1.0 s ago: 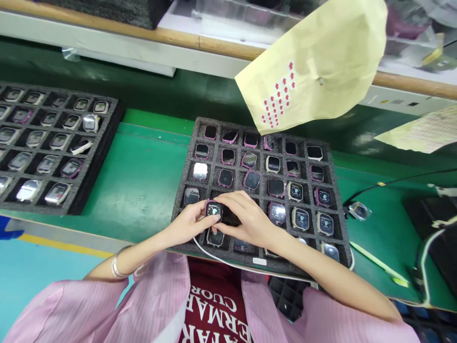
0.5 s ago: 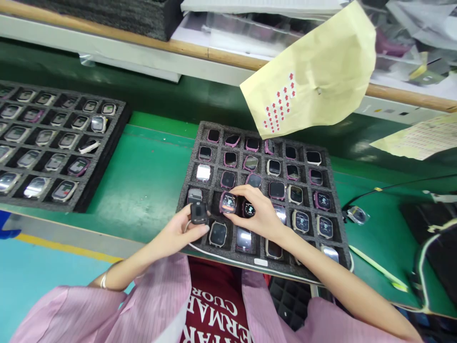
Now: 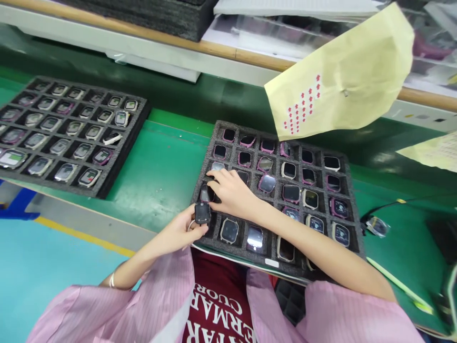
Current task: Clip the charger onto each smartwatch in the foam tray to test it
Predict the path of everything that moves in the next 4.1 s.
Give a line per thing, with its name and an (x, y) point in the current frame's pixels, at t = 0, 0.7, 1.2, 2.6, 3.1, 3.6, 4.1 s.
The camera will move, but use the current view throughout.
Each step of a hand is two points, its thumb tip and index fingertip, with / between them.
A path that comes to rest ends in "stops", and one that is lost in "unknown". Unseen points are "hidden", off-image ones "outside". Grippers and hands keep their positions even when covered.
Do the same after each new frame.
black charging clip with white cable: (202, 213) hidden hidden hidden (189, 216) (196, 228) hidden
purple smartwatch: (206, 193) (209, 221) (215, 209) (215, 210) (216, 191) stops
purple smartwatch: hidden hidden hidden hidden (204, 214) (205, 229) (210, 225)
left hand: (211, 226)/(211, 215) (217, 230)/(215, 223) (221, 215)/(220, 210) (220, 217)/(220, 211) (200, 228)/(199, 220) (210, 241)/(212, 224) (217, 231)/(218, 229)
right hand: (209, 201)/(209, 188) (214, 229)/(208, 213) (218, 219)/(215, 201) (215, 220)/(213, 200) (211, 218)/(207, 204) (212, 235)/(204, 216) (211, 237)/(207, 216)

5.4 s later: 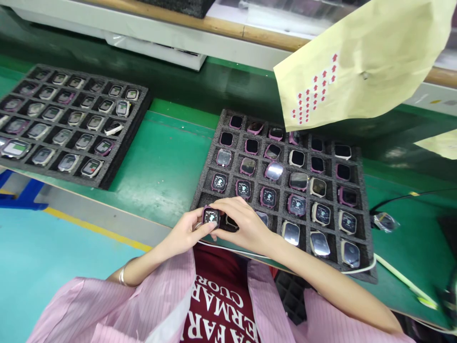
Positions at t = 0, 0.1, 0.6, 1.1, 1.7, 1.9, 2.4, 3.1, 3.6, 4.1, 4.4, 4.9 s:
black charging clip with white cable: hidden hidden (201, 218) (207, 214) hidden hidden hidden hidden hidden hidden hidden (217, 215)
beige smartwatch: (231, 221) (231, 221) (231, 221) (238, 217) (247, 226) (245, 224) (242, 225) (240, 228) (244, 238) (239, 229) (238, 227) (239, 219)
left hand: (217, 222)/(217, 221) (217, 222)/(217, 221) (212, 226)/(210, 219) (218, 227)/(217, 214) (250, 241)/(247, 225) (250, 231)/(245, 222) (246, 229)/(244, 226) (243, 232)/(240, 234) (248, 246)/(244, 245) (247, 233)/(241, 236) (246, 232)/(239, 233) (228, 226)/(227, 212)
right hand: (211, 230)/(209, 208) (211, 231)/(209, 208) (213, 224)/(213, 203) (234, 224)/(235, 210) (243, 235)/(237, 217) (240, 233)/(236, 212) (236, 237)/(234, 214) (241, 240)/(235, 216) (251, 249)/(243, 228) (238, 240)/(237, 216) (237, 238)/(235, 216) (242, 231)/(240, 208)

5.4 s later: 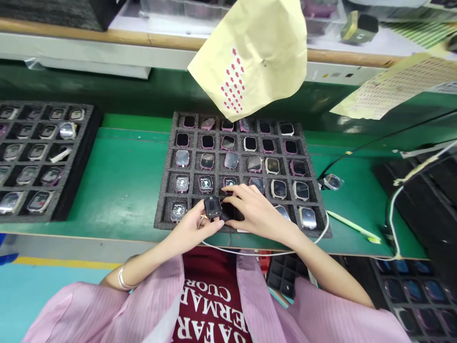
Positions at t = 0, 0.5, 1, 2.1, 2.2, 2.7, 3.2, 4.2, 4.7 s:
purple smartwatch: (230, 210) (219, 211) (217, 211) (217, 211) (218, 211) (220, 214) (228, 209) (223, 212) (230, 214)
left hand: (223, 222)/(220, 211) (226, 220)/(225, 208) (223, 216)/(223, 213) (223, 215)/(224, 213) (223, 216)/(225, 214) (223, 217)/(223, 228) (226, 206)/(230, 224) (227, 215)/(223, 222) (231, 219)/(231, 221)
right hand: (229, 219)/(225, 204) (218, 221)/(212, 203) (215, 221)/(212, 203) (215, 225)/(214, 202) (215, 226)/(214, 202) (227, 216)/(219, 203) (233, 213)/(223, 198) (223, 219)/(219, 201) (230, 223)/(229, 202)

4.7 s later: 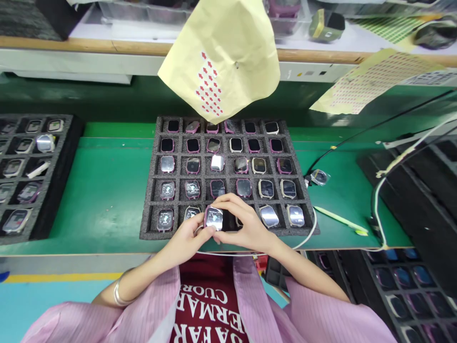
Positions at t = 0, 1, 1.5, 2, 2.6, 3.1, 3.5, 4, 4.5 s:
black charging clip with white cable: hidden (229, 220) (228, 211) (221, 228) (216, 231) (217, 219) (220, 221) hidden hidden
purple smartwatch: (214, 218) (225, 217) stops
beige smartwatch: hidden (240, 219) (251, 215) (243, 233) (238, 262) (239, 239) (239, 225) (223, 224) (229, 224)
left hand: (215, 223)/(217, 224) (243, 241)/(241, 218) (245, 232)/(238, 211) (233, 236)/(232, 231) (241, 266)/(221, 228) (240, 246)/(221, 212) (231, 246)/(232, 224) (233, 233)/(231, 226) (237, 228)/(237, 226)
right hand: (215, 228)/(212, 207) (243, 229)/(242, 210) (253, 221)/(249, 204) (247, 234)/(231, 221) (251, 281)/(226, 241) (252, 235)/(229, 228) (242, 237)/(235, 209) (227, 231)/(218, 214) (229, 236)/(227, 212)

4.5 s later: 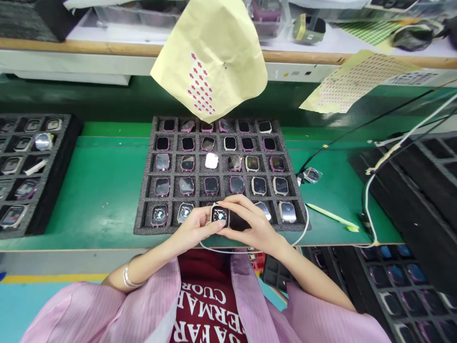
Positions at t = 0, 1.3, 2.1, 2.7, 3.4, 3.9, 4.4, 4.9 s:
black charging clip with white cable: hidden (218, 209) (235, 218) hidden hidden (234, 217) stops
beige smartwatch: (220, 216) (243, 213) stops
beige smartwatch: (262, 211) (267, 213) (267, 218) (236, 218) (235, 221) (265, 214) stops
beige smartwatch: (287, 212) (287, 212) (287, 212) (287, 212) (287, 212) (290, 213) (294, 215) (285, 223)
left hand: (227, 221)/(228, 219) (231, 222)/(226, 215) (243, 239)/(241, 225) (242, 225)/(240, 222) (244, 226)/(241, 223) (247, 238)/(242, 222) (246, 236)/(242, 223) (247, 240)/(244, 224)
right hand: (220, 229)/(218, 205) (258, 225)/(251, 207) (264, 229)/(256, 209) (237, 228)/(229, 207) (235, 229)/(229, 211) (260, 226)/(257, 203) (292, 223)/(287, 208) (286, 212)/(280, 207)

